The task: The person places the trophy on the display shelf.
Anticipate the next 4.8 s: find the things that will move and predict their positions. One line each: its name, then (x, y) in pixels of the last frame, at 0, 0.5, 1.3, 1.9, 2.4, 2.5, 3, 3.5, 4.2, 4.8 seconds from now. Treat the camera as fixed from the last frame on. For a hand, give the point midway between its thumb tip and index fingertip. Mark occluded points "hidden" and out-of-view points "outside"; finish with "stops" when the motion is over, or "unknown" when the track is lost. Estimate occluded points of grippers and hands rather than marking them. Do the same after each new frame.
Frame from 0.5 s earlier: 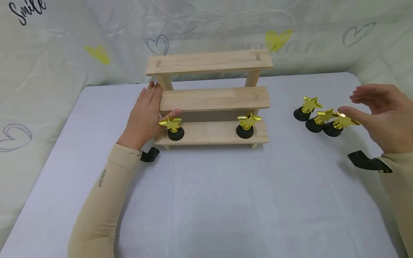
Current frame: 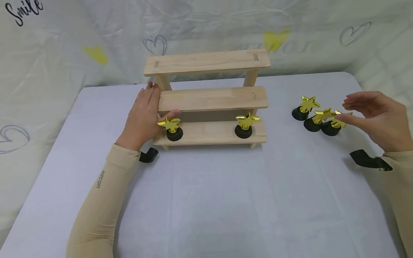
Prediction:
right hand: (350, 108) (341, 119) (339, 121) (341, 122) (341, 122) (341, 122) (341, 123) (340, 125) (341, 123) (343, 121)

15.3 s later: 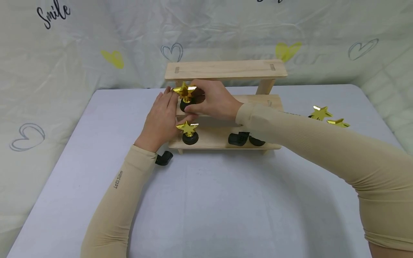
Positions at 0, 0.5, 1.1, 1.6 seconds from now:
right hand: (191, 103) (197, 102) (214, 92) unknown

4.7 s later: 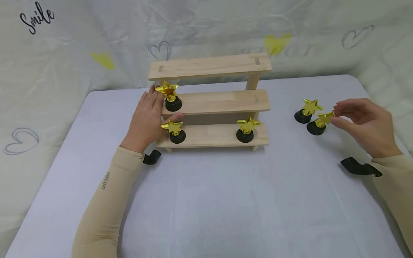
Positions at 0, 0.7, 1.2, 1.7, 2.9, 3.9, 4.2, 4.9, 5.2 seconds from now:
right hand: (341, 113) (329, 123) (328, 124) (325, 126) (325, 129) (325, 127) (325, 127) (324, 124) (324, 121)

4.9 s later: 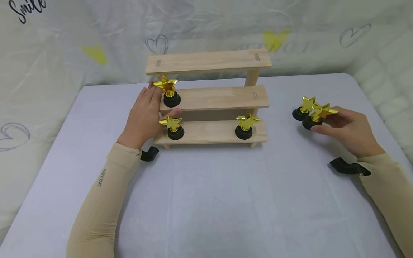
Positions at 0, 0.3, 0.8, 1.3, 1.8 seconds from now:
gold star trophy with black base: (318, 117) (317, 115) (315, 112) (313, 105) hidden
right hand: (321, 121) (322, 119) (320, 117) (318, 111) unknown

